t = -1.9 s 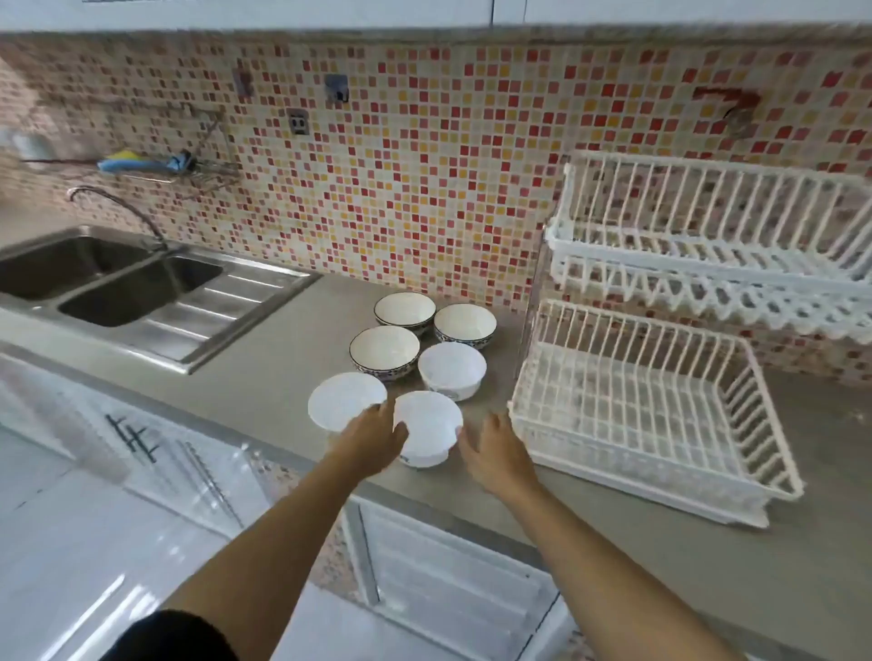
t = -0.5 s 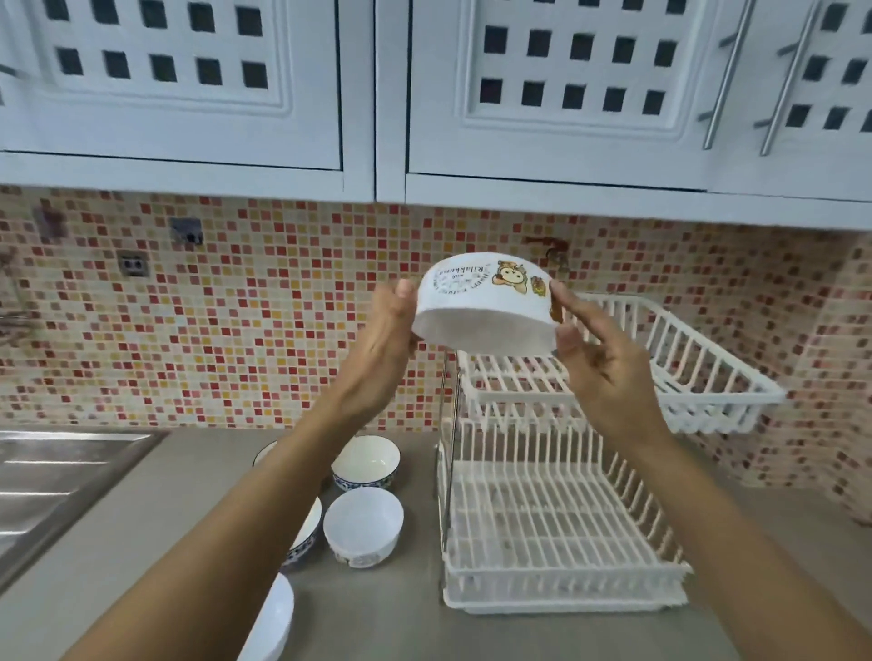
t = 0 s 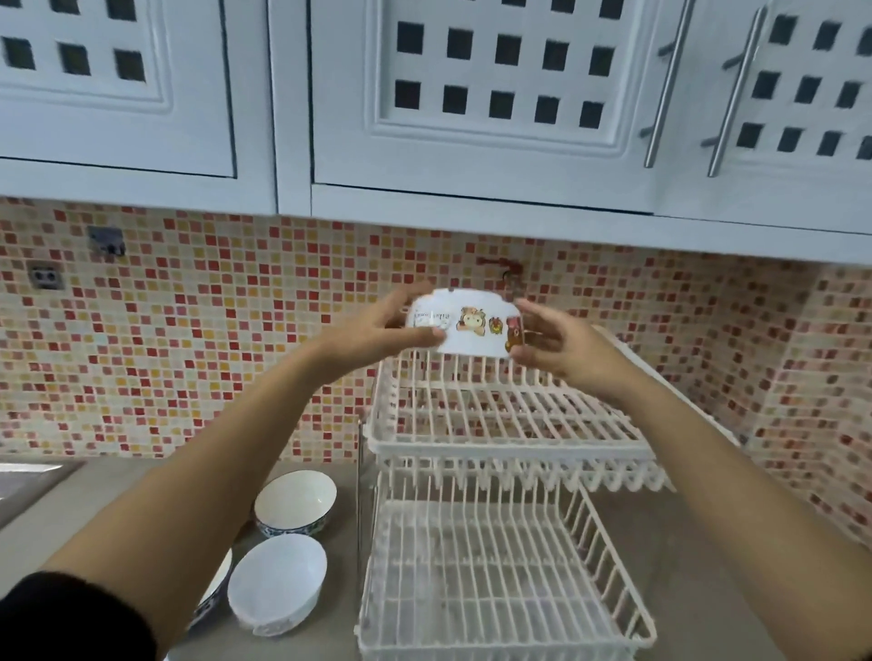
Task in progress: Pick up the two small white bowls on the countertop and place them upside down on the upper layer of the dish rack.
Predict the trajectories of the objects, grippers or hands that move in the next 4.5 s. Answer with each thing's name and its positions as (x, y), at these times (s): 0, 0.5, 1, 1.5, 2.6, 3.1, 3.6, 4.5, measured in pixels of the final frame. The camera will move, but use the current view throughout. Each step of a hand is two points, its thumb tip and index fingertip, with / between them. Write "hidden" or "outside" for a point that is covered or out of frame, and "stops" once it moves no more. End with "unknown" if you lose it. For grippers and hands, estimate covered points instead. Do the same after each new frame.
white bowl with cartoon cow print: (465, 323) (467, 381) (455, 400) stops
white bowl with cartoon cow print: outside outside outside outside outside (174, 429) (462, 298) (467, 371)
left hand: (449, 345)/(436, 292) (455, 413)/(446, 349) (443, 351)/(424, 288) (156, 462)/(143, 418) (47, 623)/(36, 657) (154, 416)/(159, 419) (461, 348)/(437, 278) (470, 402)/(436, 320)
right hand: (505, 361)/(509, 304) (497, 409)/(477, 359) (481, 362)/(474, 306) (172, 468)/(200, 395) (153, 617)/(162, 606) (240, 438)/(270, 405) (476, 337)/(512, 269) (482, 404)/(491, 344)

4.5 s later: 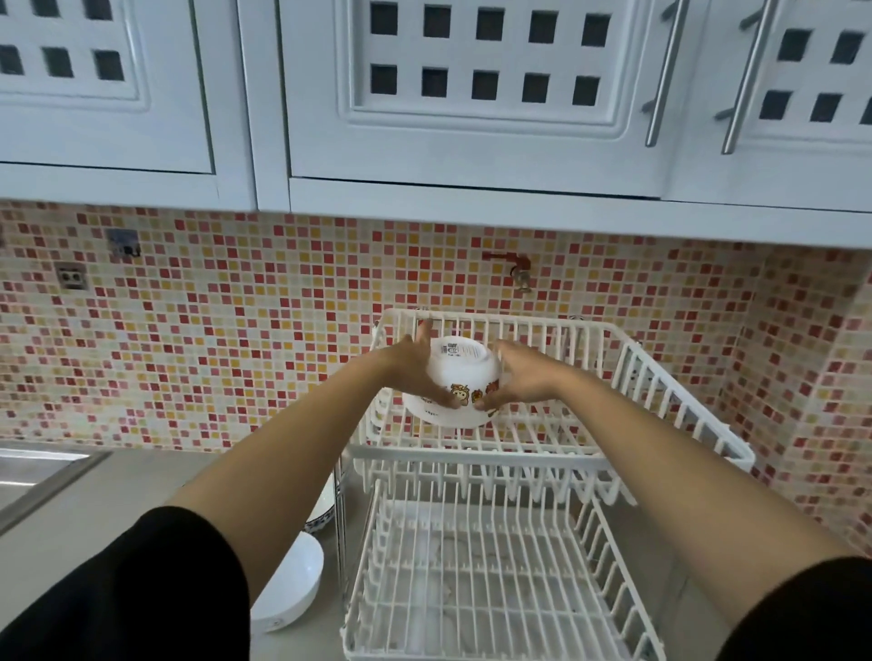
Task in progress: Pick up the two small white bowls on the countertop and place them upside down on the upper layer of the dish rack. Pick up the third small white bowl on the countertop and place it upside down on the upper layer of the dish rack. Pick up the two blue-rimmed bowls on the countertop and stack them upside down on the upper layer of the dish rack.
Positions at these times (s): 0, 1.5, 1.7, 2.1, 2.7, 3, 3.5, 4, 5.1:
white bowl with brown bear print: (287, 583) (279, 577) (282, 585) (244, 619) (208, 459) (368, 350) (458, 380) (455, 383) (440, 395)
left hand: (457, 405)/(428, 318) (233, 592)/(223, 596) (230, 612)/(220, 615) (183, 616)/(195, 598) (122, 465)/(118, 426) (302, 398)/(286, 282) (435, 438)/(425, 329) (424, 416)/(416, 320) (85, 583)/(76, 551)
right hand: (471, 407)/(487, 343) (292, 579)/(325, 557) (305, 599)/(323, 576) (264, 613)/(282, 588) (188, 526)/(260, 436) (367, 416)/(426, 292) (475, 445)/(479, 335) (484, 430)/(497, 325) (157, 567)/(215, 527)

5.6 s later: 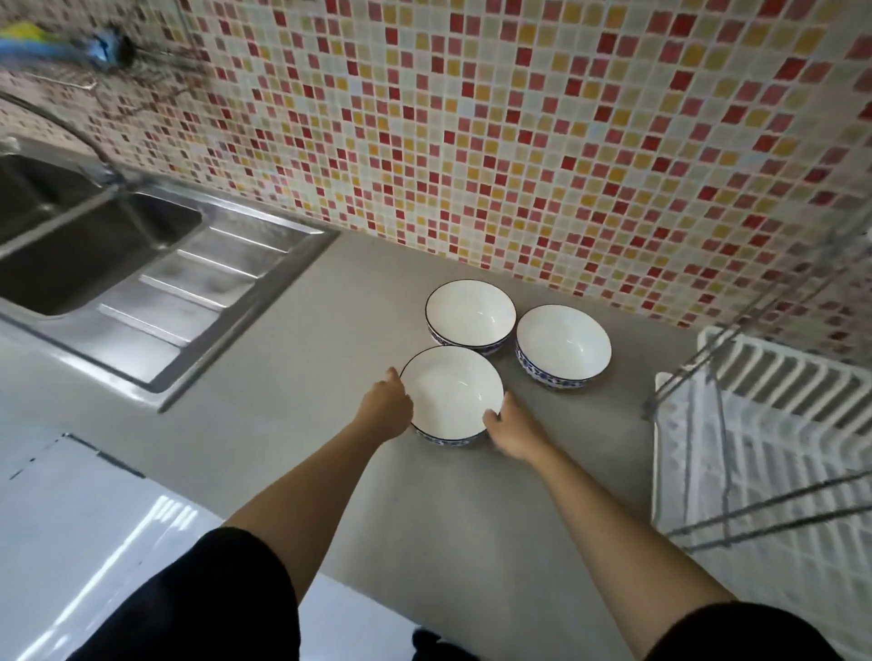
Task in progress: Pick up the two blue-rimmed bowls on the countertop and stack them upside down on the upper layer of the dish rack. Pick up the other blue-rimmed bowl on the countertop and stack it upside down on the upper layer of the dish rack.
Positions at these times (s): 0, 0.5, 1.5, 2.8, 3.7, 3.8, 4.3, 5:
blue-rimmed bowl with rose pattern: (451, 394) (445, 395) hidden outside outside stops

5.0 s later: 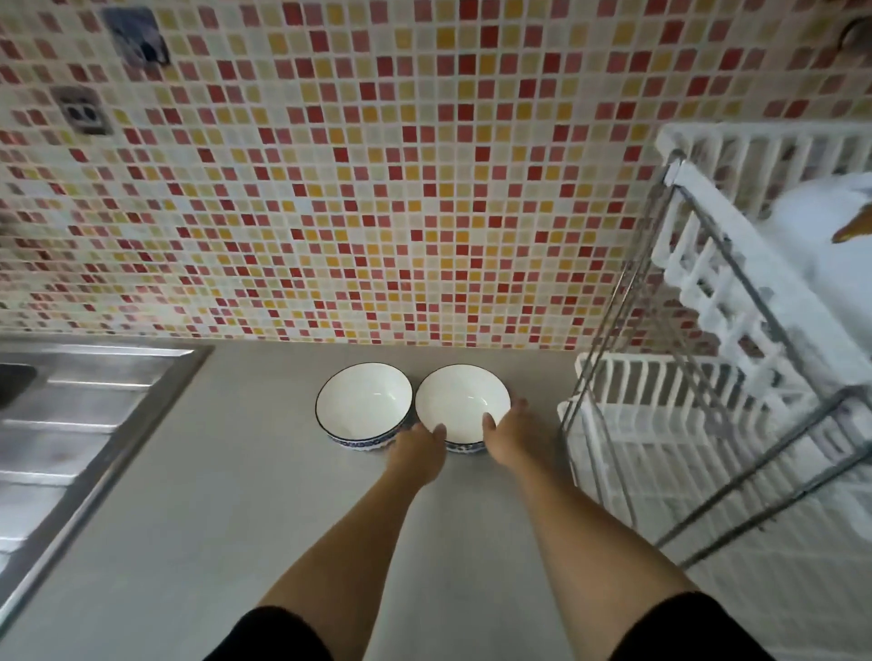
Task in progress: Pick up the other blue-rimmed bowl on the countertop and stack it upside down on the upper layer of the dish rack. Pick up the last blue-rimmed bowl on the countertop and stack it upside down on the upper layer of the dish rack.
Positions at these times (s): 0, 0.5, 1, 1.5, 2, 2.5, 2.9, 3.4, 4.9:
blue-rimmed bowl with rose pattern: (462, 406) (462, 464) (413, 379) hidden outside outside outside outside outside
left hand: (430, 429)/(425, 425) (411, 478)/(402, 459) (316, 387)/(297, 323) unknown
right hand: (486, 414)/(517, 402) (493, 506)/(501, 459) (492, 393)/(503, 311) unknown

